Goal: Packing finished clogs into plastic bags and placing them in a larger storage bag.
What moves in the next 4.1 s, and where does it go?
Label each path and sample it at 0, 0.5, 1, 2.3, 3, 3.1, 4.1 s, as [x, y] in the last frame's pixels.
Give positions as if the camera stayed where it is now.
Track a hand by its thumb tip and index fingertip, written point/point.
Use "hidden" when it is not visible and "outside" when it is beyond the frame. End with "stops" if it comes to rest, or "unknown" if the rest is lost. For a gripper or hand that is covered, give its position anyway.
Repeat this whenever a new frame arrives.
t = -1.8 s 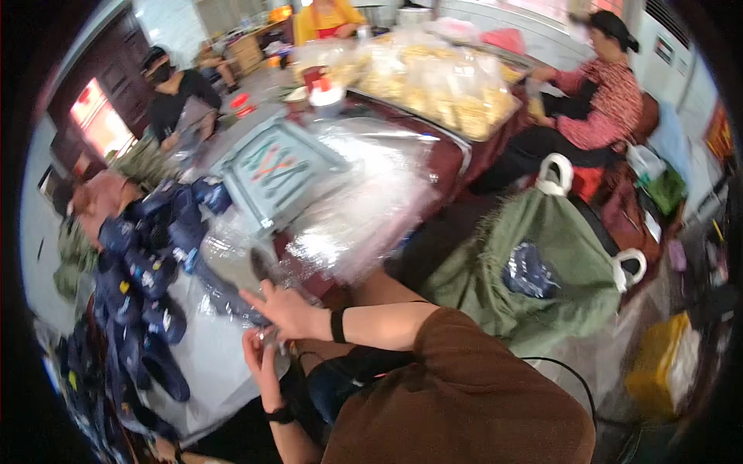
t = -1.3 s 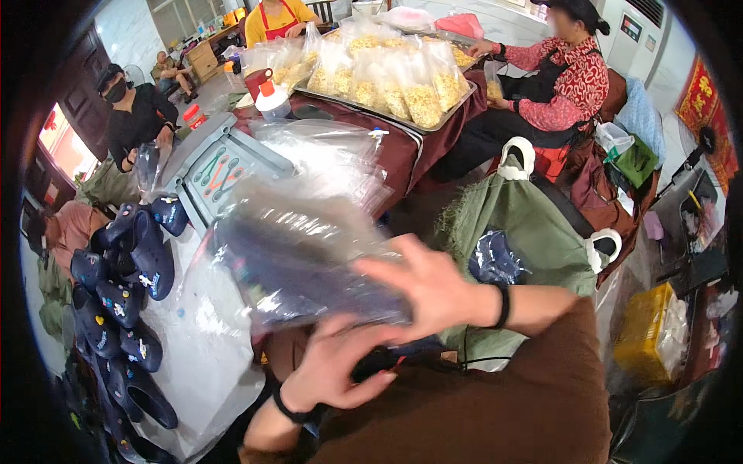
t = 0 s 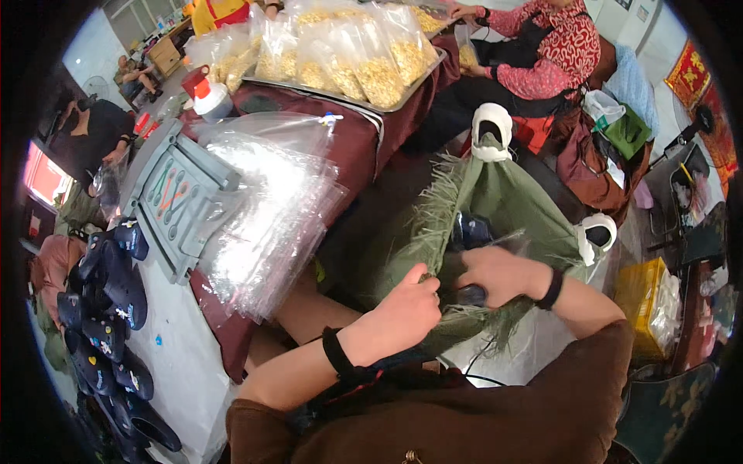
green woven storage sack: [493, 244] [474, 250] [513, 257] [465, 253] [409, 345] stops
left hand: [423, 321]/[419, 322] [409, 328]/[411, 326] [426, 327]/[444, 314] [402, 313]/[406, 307] [259, 393]/[252, 383] [248, 381]/[238, 367] [288, 264]/[260, 234]
right hand: [486, 303]/[460, 288] [438, 307]/[439, 305] [478, 325]/[474, 325] [444, 317]/[446, 298] [207, 197]/[197, 179] [265, 219]/[258, 198] [293, 157]/[282, 169]

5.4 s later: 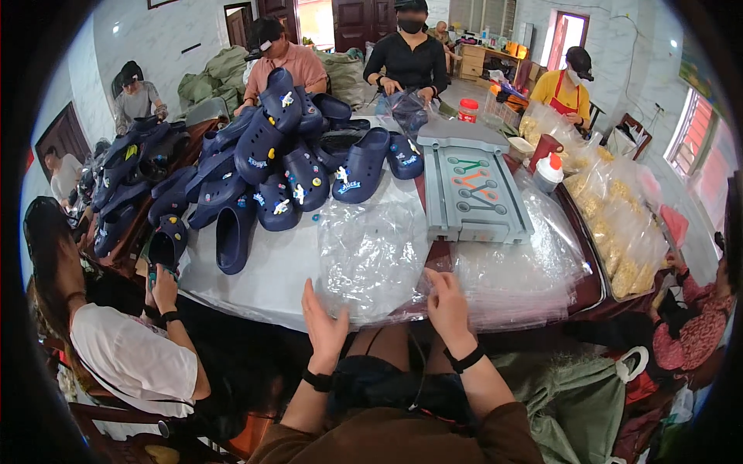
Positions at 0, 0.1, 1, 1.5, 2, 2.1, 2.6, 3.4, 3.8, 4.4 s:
clear plastic bag: [371, 258] [372, 257] [376, 245] [371, 237] [371, 237] [371, 237] [371, 237] [371, 237] [351, 250] [368, 247]
navy clog with white charms: [361, 167] [361, 167] [361, 167] [361, 167] [374, 157] [372, 142] [392, 278] [404, 282] [430, 286] [424, 328]
left hand: [334, 302]/[319, 281] [335, 300]/[326, 274] [361, 312]/[357, 282] [372, 184]/[373, 148] [363, 176]/[365, 163] [358, 164]/[360, 153] [373, 270]/[378, 263] [364, 309]/[369, 274] [372, 320]/[376, 290] [363, 274]/[366, 265]
right hand: [435, 292]/[429, 270] [433, 294]/[425, 272] [395, 318]/[406, 287] [396, 318]/[407, 288] [396, 319]/[405, 290] [395, 318]/[404, 290] [405, 317]/[411, 282] [426, 330]/[428, 303] [469, 334]/[469, 304] [481, 363]/[471, 336]

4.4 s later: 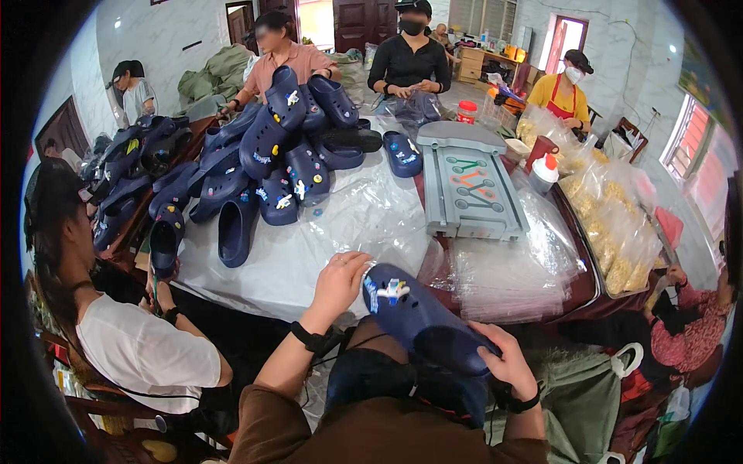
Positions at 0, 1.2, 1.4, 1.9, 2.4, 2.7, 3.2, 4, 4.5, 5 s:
clear plastic bag: [371, 238] [387, 249] [391, 247] [370, 246] [363, 245] [378, 246] [372, 246] [368, 244] [392, 250] [374, 228]
navy clog with white charms: [424, 319] [400, 246] [402, 249] [342, 245] [327, 239] [349, 232] [357, 223] stops
navy clog with white charms: [237, 229] [237, 229] [237, 229] [237, 229] [237, 229] [237, 229] [237, 229] [246, 245] [345, 222] [416, 255]
left hand: [366, 266]/[368, 257] [357, 303]/[333, 272] [369, 304]/[352, 272] [372, 322]/[344, 285] [361, 294]/[316, 272] [356, 292]/[320, 267] [314, 266]/[284, 235] [271, 275]/[255, 281] [328, 302]/[312, 300] [412, 317]/[396, 315]
right hand: [480, 352]/[470, 326] [425, 299]/[440, 273] [425, 293]/[440, 273] [362, 320]/[373, 286] [410, 276]/[408, 262] [425, 294]/[421, 288] [420, 293]/[423, 291] [425, 288]/[430, 293] [428, 284]/[432, 286] [420, 299]/[443, 272]

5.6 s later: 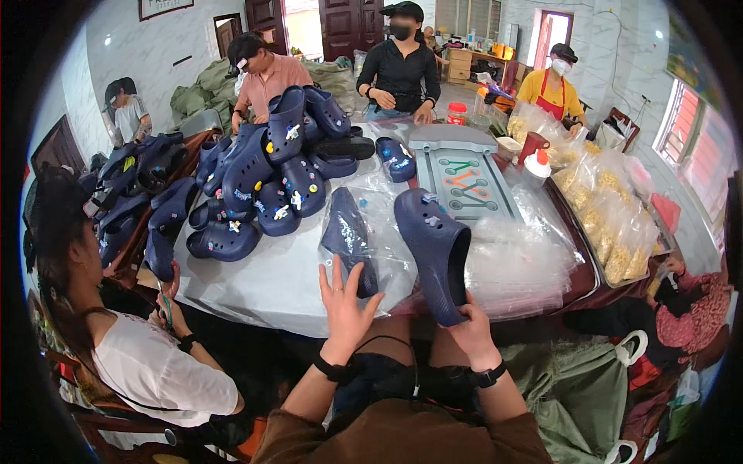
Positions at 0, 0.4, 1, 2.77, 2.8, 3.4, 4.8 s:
clear plastic bag: [371, 244] [376, 226] [378, 236] [377, 244] [379, 244] [376, 239] [385, 244]
navy clog with white charms: [348, 238] [348, 238] [348, 238] [356, 232] [359, 232] [358, 237] [380, 244]
navy clog with white charms: [434, 253] [416, 298] [429, 298] [392, 241] [395, 241] [390, 242] [400, 247]
left hand: [377, 294]/[363, 268] [370, 286]/[362, 261] [363, 270]/[358, 247] [396, 308]/[390, 278] [398, 310]/[392, 279] [369, 294]/[328, 266] [386, 320]/[374, 291]
right hand: [450, 314]/[451, 289] [468, 333]/[446, 338] [470, 342]/[455, 327] [407, 297]/[414, 287] [404, 301]/[413, 287] [383, 305]/[406, 265] [375, 304]/[408, 263]

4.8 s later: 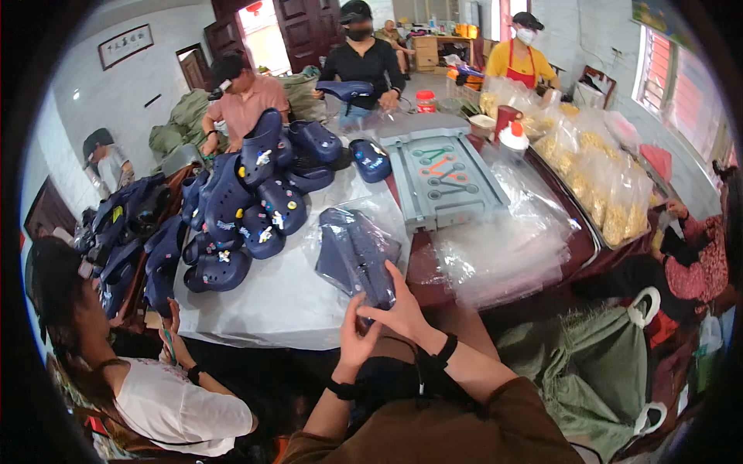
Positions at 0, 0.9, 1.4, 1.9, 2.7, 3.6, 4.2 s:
clear plastic bag: [360, 249] [493, 314] [620, 368] [576, 363] [579, 359] [583, 369] [583, 369]
navy clog with white charms: [342, 255] [478, 324] [619, 372] [574, 365] hidden hidden hidden
navy clog with white charms: [375, 249] [490, 299] [628, 360] [584, 358] hidden hidden hidden
left hand: [380, 323]/[363, 296] [382, 358]/[350, 308] [391, 332]/[387, 312] [382, 338]/[384, 325] [405, 348]/[408, 336] [413, 330]/[417, 317] [460, 275]/[456, 245]
right hand: [362, 310]/[390, 263] [525, 339]/[518, 287] [655, 368]/[649, 370] [592, 365]/[594, 364] [567, 363]/[569, 359] [489, 251]/[494, 230] [468, 259]/[473, 255]

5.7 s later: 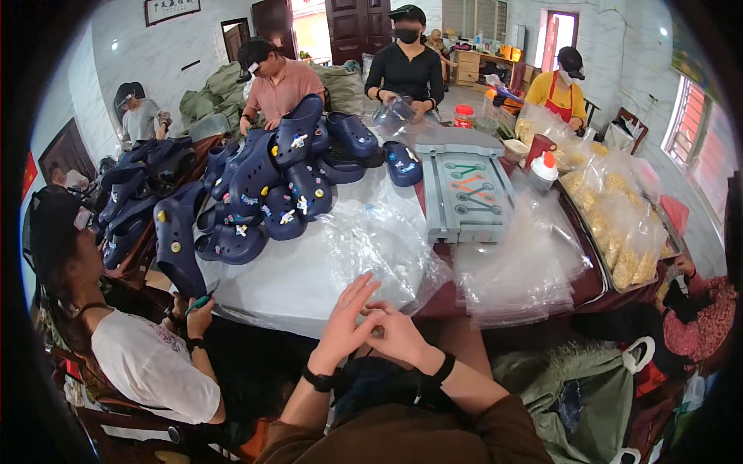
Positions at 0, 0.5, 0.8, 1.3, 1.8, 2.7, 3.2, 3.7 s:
clear plastic bag: [381, 255] [382, 264] [381, 272] [380, 271] [377, 270] [386, 253] [383, 246] [384, 264]
navy clog with yellow and pink charms: [178, 247] [178, 247] [178, 247] [289, 261] [291, 266] [416, 279] [424, 292] [466, 286]
left hand: [379, 313]/[377, 285] [390, 327]/[383, 291] [348, 289]/[328, 262] [300, 281]/[290, 251] [301, 280]/[284, 255] [385, 278]/[385, 276] [392, 323]/[383, 289] [385, 304]/[383, 290]
right hand: [363, 334]/[365, 319] [404, 312]/[409, 292] [408, 315]/[415, 293] [408, 312]/[417, 293] [404, 311]/[413, 292] [426, 300]/[441, 280] [459, 302]/[456, 292] [496, 315]/[494, 289]

